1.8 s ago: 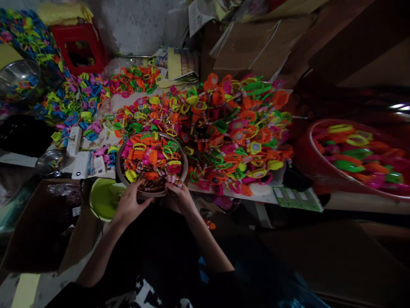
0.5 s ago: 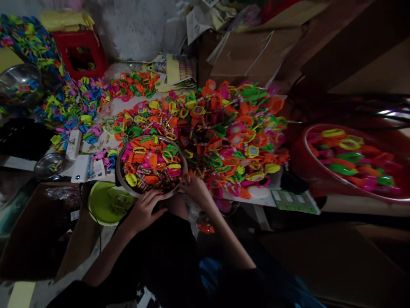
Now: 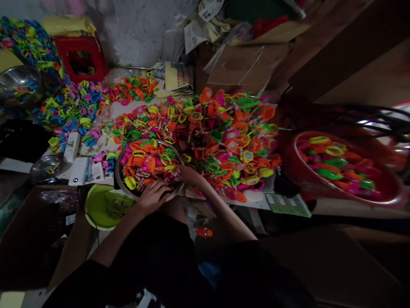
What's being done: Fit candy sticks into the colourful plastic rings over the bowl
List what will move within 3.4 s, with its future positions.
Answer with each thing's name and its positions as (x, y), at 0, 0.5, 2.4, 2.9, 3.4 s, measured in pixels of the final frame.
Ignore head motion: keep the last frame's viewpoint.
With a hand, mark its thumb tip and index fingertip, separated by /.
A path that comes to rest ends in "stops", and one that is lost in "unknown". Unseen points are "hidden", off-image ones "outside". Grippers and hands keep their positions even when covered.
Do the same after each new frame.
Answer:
left hand: (169, 194)/(171, 190) (162, 200)/(165, 199) (160, 202)/(163, 200) (161, 201)/(163, 200) (159, 195)/(156, 187)
right hand: (176, 179)/(171, 172) (174, 178)/(171, 174) (157, 179)/(160, 180) (160, 182)/(159, 177) (158, 183)/(158, 182)

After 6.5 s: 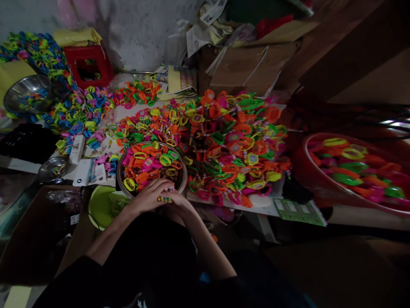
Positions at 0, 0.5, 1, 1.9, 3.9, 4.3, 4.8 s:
bunch of candy sticks: (166, 196) (175, 185) (168, 182) (174, 210) (154, 229) (149, 235) (150, 228)
orange plastic ring: (143, 180) (141, 178) (142, 181) (152, 191) (132, 233) (132, 229) (132, 224)
left hand: (169, 201)/(175, 185) (143, 181)/(138, 175) (147, 183)/(144, 184) (159, 196)/(158, 187) (144, 237)/(141, 226) (140, 231)/(141, 224) (141, 227)/(142, 213)
right hand: (158, 195)/(159, 190) (168, 192)/(171, 183) (161, 190)/(165, 179) (178, 204)/(165, 199) (161, 230)/(147, 225) (157, 230)/(141, 230) (154, 226)/(141, 222)

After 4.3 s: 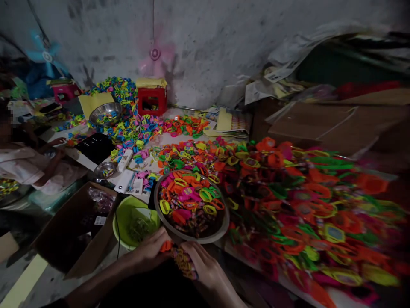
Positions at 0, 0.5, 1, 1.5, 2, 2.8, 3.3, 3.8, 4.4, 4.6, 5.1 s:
bunch of candy sticks: (185, 262) (186, 255) (345, 191) (216, 229) (210, 232) (217, 230) (215, 236) (213, 241) (215, 244) (215, 244) (217, 248)
orange plastic ring: (167, 246) (169, 242) (339, 171) hidden hidden hidden hidden hidden hidden hidden hidden
yellow plastic ring: (165, 207) (165, 207) (165, 207) (166, 202) (166, 205) (188, 215) (191, 221) (195, 222) (198, 223) (199, 224) (200, 229)
left hand: (173, 253)/(174, 247) (174, 250)/(178, 236) (161, 227)/(165, 222) (165, 209)/(165, 198) (173, 204)/(169, 207) (194, 222)/(194, 218) (195, 231)/(196, 221) (196, 231)/(197, 220) (198, 234)/(199, 223) (198, 234)/(199, 224) (199, 233)/(201, 230)
right hand: (194, 261)/(179, 252) (191, 255)/(178, 244) (307, 184)/(328, 183) (214, 233)/(214, 221) (202, 231)/(205, 223) (204, 229)/(211, 221) (211, 239)/(209, 222) (218, 242)/(207, 225) (223, 246)/(210, 228) (223, 247)/(209, 228) (222, 248)/(212, 231)

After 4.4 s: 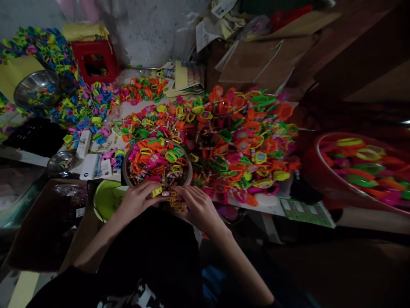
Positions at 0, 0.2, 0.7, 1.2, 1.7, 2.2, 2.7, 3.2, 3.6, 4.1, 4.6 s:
bunch of candy sticks: (177, 202) (177, 202) (179, 204) (208, 173) (190, 181) (173, 187) (172, 194) (173, 199) (177, 200) (174, 200) (242, 161)
yellow plastic ring: (156, 192) (157, 192) (158, 196) (181, 172) (269, 108) stops
orange plastic ring: (149, 186) (149, 186) (149, 186) (149, 186) (150, 184) (152, 186) (154, 186) (157, 187) (159, 197) (156, 195) (208, 142)
left hand: (162, 198)/(162, 188) (163, 198)/(163, 189) (164, 197)/(165, 194) (145, 184)/(147, 179) (148, 187)/(150, 180) (150, 187)/(148, 184) (161, 191)/(158, 185) (162, 193)/(161, 183) (165, 203)/(165, 196) (164, 196)/(163, 194) (132, 182)/(132, 179)
right hand: (184, 200)/(171, 190) (184, 201)/(170, 190) (184, 202)/(173, 192) (211, 172)/(209, 169) (183, 185)/(185, 177) (167, 191)/(168, 185) (174, 194)/(167, 187) (178, 196)/(167, 191) (173, 202)/(170, 196) (176, 201)/(169, 192) (224, 164)/(223, 166)

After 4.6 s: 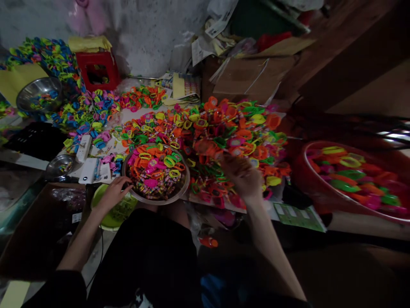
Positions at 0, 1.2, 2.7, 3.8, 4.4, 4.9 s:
bunch of candy sticks: (236, 166) (177, 194) (172, 212) (204, 181) (186, 191) (179, 191)
orange plastic ring: hidden (148, 182) (150, 201) hidden hidden hidden
pink plastic ring: (151, 183) (151, 183) (151, 183) (151, 183) (150, 182) (160, 186)
left hand: (132, 186)/(131, 183) (151, 176)/(149, 181) (159, 201)/(163, 196) (140, 180)/(141, 172) (148, 184)/(148, 180) (163, 189)/(160, 186)
right hand: (219, 168)/(219, 170) (174, 198)/(171, 188) (173, 206)/(166, 205) (196, 184)/(197, 177) (181, 195)/(180, 191) (173, 194)/(170, 188)

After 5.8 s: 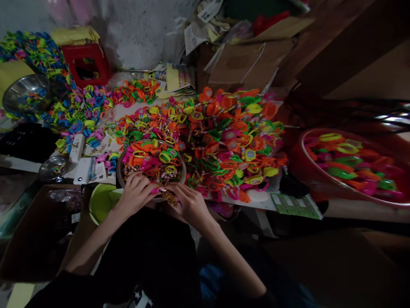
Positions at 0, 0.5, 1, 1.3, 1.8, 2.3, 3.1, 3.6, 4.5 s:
bunch of candy sticks: (170, 198) (167, 200) (167, 202) (173, 208) (206, 150) (178, 181) (174, 182) stops
pink plastic ring: (154, 191) (151, 194) (153, 200) (159, 219) hidden hidden hidden hidden hidden
orange plastic ring: hidden hidden hidden hidden (135, 159) (135, 159) (141, 164) (149, 185) (155, 187)
left hand: (156, 192)/(156, 187) (155, 194)/(157, 188) (157, 198)/(157, 199) (150, 207)/(154, 191) (129, 181)/(131, 176) (135, 167)/(134, 156) (138, 164)/(141, 159) (154, 181)/(154, 179) (157, 189)/(157, 186)
right hand: (167, 198)/(162, 189) (166, 198)/(159, 194) (164, 204)/(161, 199) (177, 211)/(171, 214) (195, 155)/(201, 148) (169, 183)/(171, 179) (166, 184)/(165, 179) stops

